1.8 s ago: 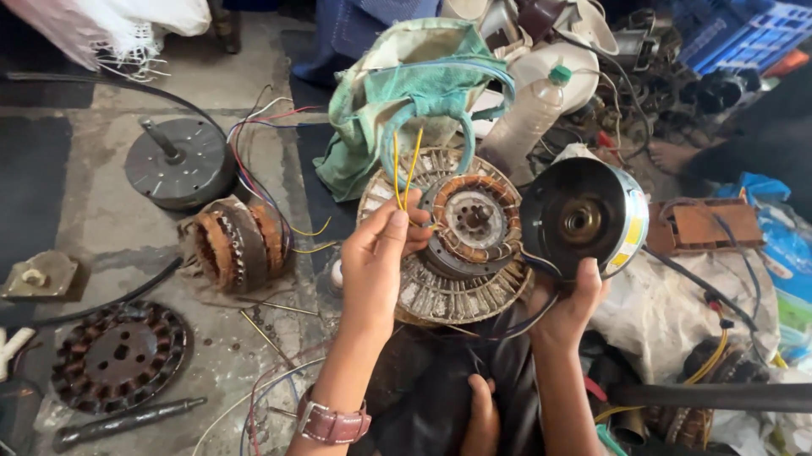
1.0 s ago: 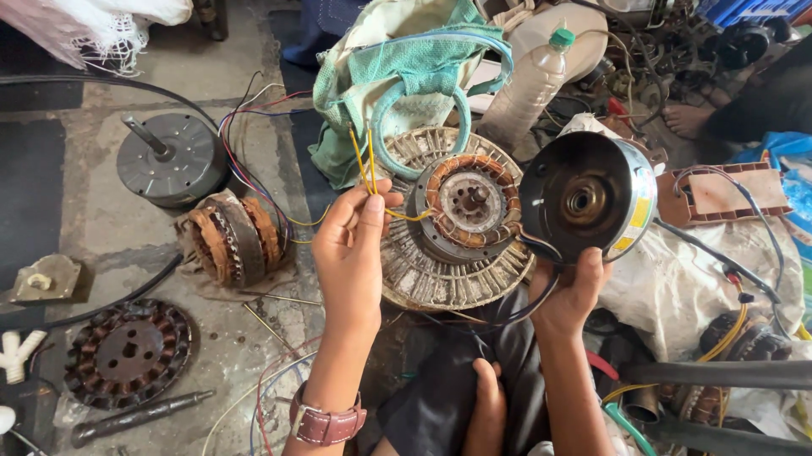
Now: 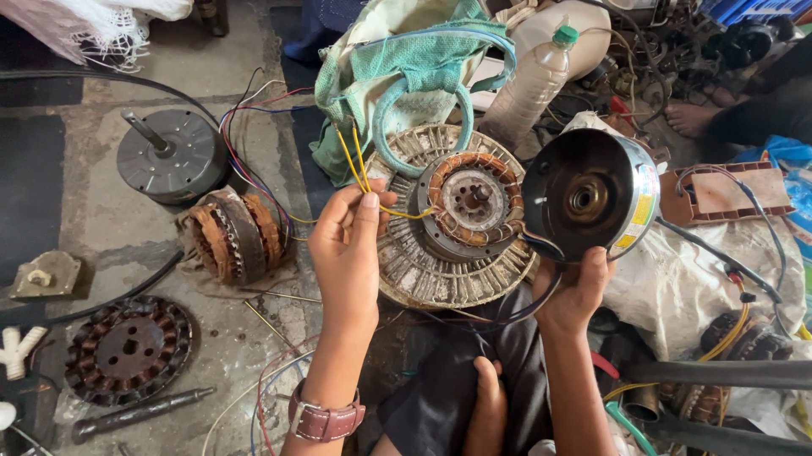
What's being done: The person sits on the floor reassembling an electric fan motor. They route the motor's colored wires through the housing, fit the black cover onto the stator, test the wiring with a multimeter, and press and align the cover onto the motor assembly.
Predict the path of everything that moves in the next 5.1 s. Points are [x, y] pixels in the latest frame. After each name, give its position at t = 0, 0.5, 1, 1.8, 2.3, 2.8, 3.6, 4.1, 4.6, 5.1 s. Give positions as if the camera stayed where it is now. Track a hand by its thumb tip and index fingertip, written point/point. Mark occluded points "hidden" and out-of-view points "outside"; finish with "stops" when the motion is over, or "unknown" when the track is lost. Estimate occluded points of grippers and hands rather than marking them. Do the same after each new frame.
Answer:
black round motor cover: [590, 196] [536, 210] [521, 199] [503, 174] [508, 205] [492, 196] [495, 185] [504, 184] [513, 188] [491, 184]
bundle of multicolored motor wires: [538, 301] [560, 290] [587, 276] [587, 276] [587, 276] [587, 276] [593, 187] [586, 183] [606, 166] [585, 160]
left hand: [370, 196]/[381, 183] [555, 213]/[518, 179] [502, 202]/[477, 172] [500, 198]/[477, 162] [481, 156]/[475, 155] [468, 148]/[462, 154] [467, 132]/[460, 137] [469, 128]/[465, 135] [475, 136]/[468, 142] [455, 137]/[452, 139]
right hand: [600, 252]/[589, 221] [501, 270]/[599, 198] [531, 274]/[562, 203] [565, 180]/[533, 188] [543, 201]/[536, 158] [534, 220]/[549, 162] [572, 187]/[567, 178] [558, 168]/[555, 160] [582, 165]/[580, 155] [553, 157]/[548, 149]

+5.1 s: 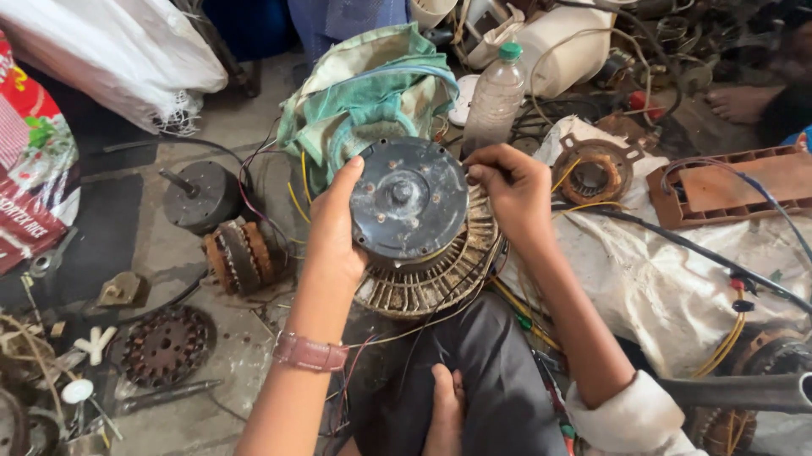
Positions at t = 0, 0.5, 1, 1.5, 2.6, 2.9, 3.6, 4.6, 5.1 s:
black round motor cover: [406, 199] [415, 197] [410, 188] [409, 196] [417, 182] [417, 200] [432, 207] [490, 347] [460, 361]
bundle of multicolored motor wires: [472, 170] [486, 170] [473, 144] [467, 147] [523, 307] stops
left hand: [356, 161]/[368, 163] [366, 157]/[380, 162] [353, 162]/[366, 162] [352, 165]/[365, 163] [378, 195]/[393, 167] [381, 225]/[397, 204] [458, 252]/[448, 268] [469, 396]/[491, 371] [465, 417]/[391, 326]
right hand: [474, 169]/[469, 161] [494, 168]/[491, 158] [486, 154]/[480, 146] [492, 151]/[470, 135] [464, 168]/[446, 164] [449, 161]/[437, 153] [441, 149]/[423, 145] [552, 309]/[509, 286] [512, 334]/[489, 305]

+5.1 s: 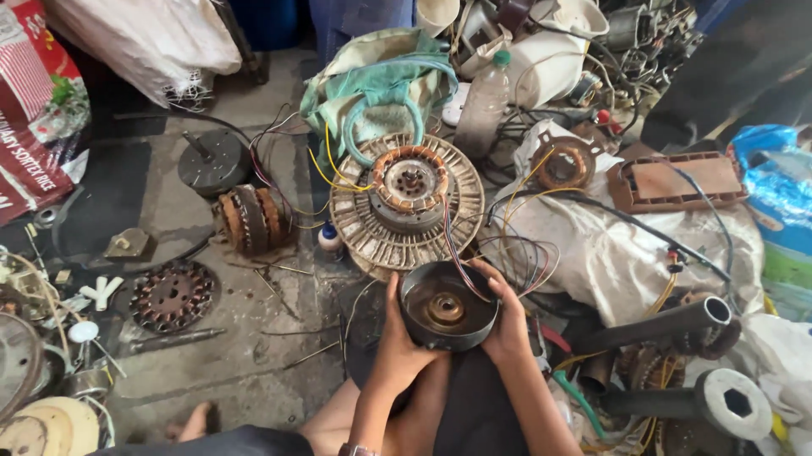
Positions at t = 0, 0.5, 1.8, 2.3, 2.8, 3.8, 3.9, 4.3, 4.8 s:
black round motor cover: [448, 305] [449, 299] [397, 284] [406, 278] [414, 278] [411, 274] [411, 273] [412, 274] [396, 282]
bundle of multicolored motor wires: [501, 253] [501, 253] [473, 309] [476, 317] [472, 318] [470, 309] [468, 309] [468, 307] [451, 310]
left hand: [451, 349]/[391, 274] [461, 342]/[414, 276] [412, 304]/[406, 291] [416, 301]/[404, 280] [420, 303]/[410, 284] [428, 296]/[407, 280] [428, 298]/[400, 285] [428, 297]/[399, 289] [410, 304]/[393, 293]
right hand: [493, 283]/[473, 263] [507, 276]/[476, 257] [444, 297]/[442, 328] [464, 314]/[466, 348] [485, 314]/[477, 342] [479, 318]/[482, 310] [475, 324]/[478, 315] [479, 326]/[480, 319] [467, 319]/[463, 314]

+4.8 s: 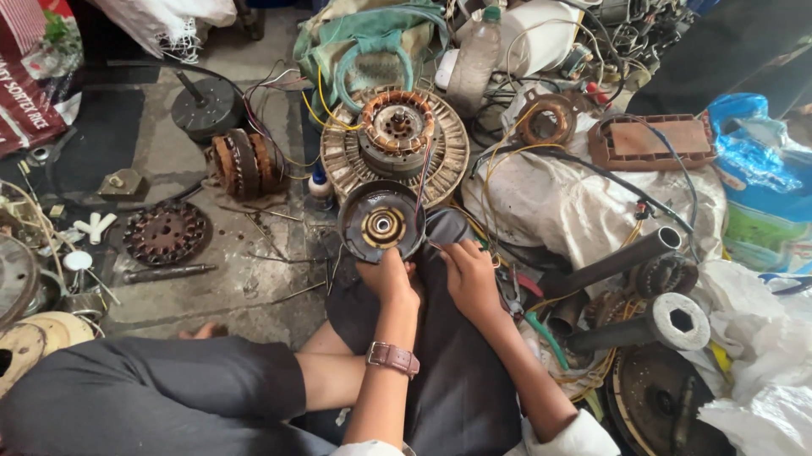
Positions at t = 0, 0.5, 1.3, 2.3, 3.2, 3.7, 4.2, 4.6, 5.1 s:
black round motor cover: [381, 223] [382, 228] [365, 219] [364, 189] [380, 211] [366, 232] [328, 247] [333, 256] [390, 281]
bundle of multicolored motor wires: [431, 244] [428, 238] [403, 202] [411, 163] [384, 206] [433, 194] [427, 171] [448, 237] [478, 269]
left hand: [394, 242]/[378, 234] [386, 244]/[368, 243] [390, 220]/[361, 232] [367, 210]/[312, 220] [353, 228]/[337, 200] [340, 255]/[318, 238] [297, 265]/[273, 253] [303, 261]/[289, 254] [353, 272]/[344, 255]
right hand: [446, 255]/[443, 250] [431, 251]/[432, 237] [398, 220]/[402, 214] [414, 136]/[408, 140] [371, 239]/[371, 232] [445, 171]/[441, 181] [465, 122]/[458, 132] [354, 302]/[340, 281] [381, 314]/[375, 307]

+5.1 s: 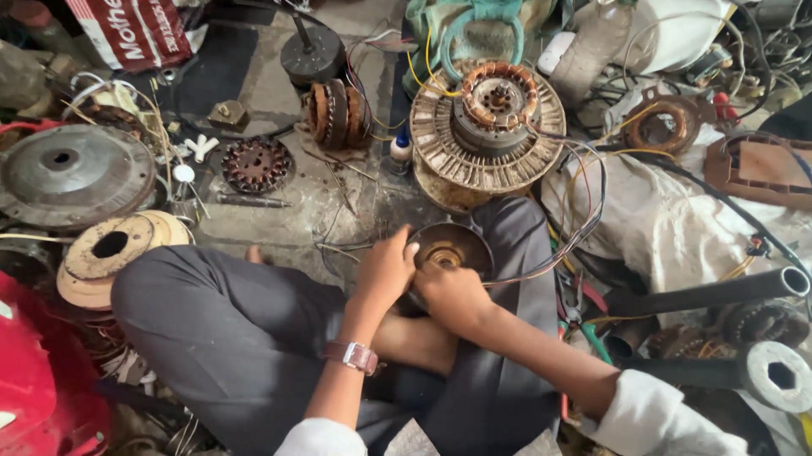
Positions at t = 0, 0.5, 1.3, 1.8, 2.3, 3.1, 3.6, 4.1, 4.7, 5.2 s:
black round motor cover: [448, 260] [427, 235] [377, 247] [385, 247] [404, 271] [375, 257] [370, 223] [382, 222] [452, 289] [457, 288]
bundle of multicolored motor wires: [539, 270] [582, 254] [520, 296] [496, 304] [513, 309] [539, 313] [569, 287] stops
left hand: [414, 242]/[408, 224] [395, 213]/[386, 196] [353, 210]/[346, 207] [376, 215]/[366, 208] [393, 244]/[393, 234] [368, 212]/[361, 205] [338, 185]/[335, 185] [346, 207]/[344, 188] [422, 286]/[423, 228] [414, 266]/[424, 242]
right hand: [432, 290]/[428, 282] [525, 271]/[511, 259] [399, 265]/[405, 244] [349, 261]/[349, 251] [383, 296]/[382, 284] [588, 334]/[563, 322] [456, 274]/[469, 266] [485, 252]/[460, 235] [495, 261]/[490, 239] [537, 266]/[500, 250]

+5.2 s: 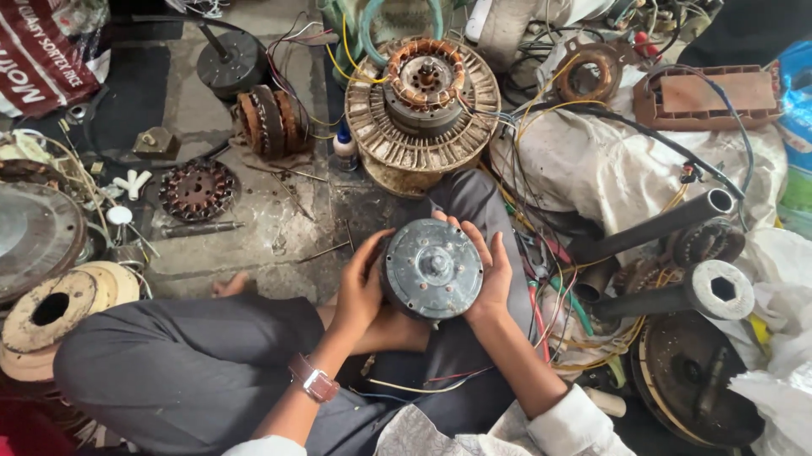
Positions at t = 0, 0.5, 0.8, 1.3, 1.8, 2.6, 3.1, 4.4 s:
black round motor cover: [431, 269] [403, 263] [410, 182] [377, 73] [391, 72] [422, 63] [419, 80] [430, 71]
left hand: [385, 256]/[390, 231] [370, 225]/[378, 220] [391, 128]/[399, 138] [370, 23]/[376, 30] [386, 7]/[397, 25] [426, 12]/[425, 29] [428, 15]/[427, 32] [398, 46]/[382, 63]
right hand: [502, 230]/[464, 222] [432, 261]/[431, 220] [401, 247]/[466, 161] [362, 136]/[451, 55] [373, 130]/[469, 59] [407, 110]/[487, 34] [440, 124]/[502, 50] [434, 121]/[481, 49]

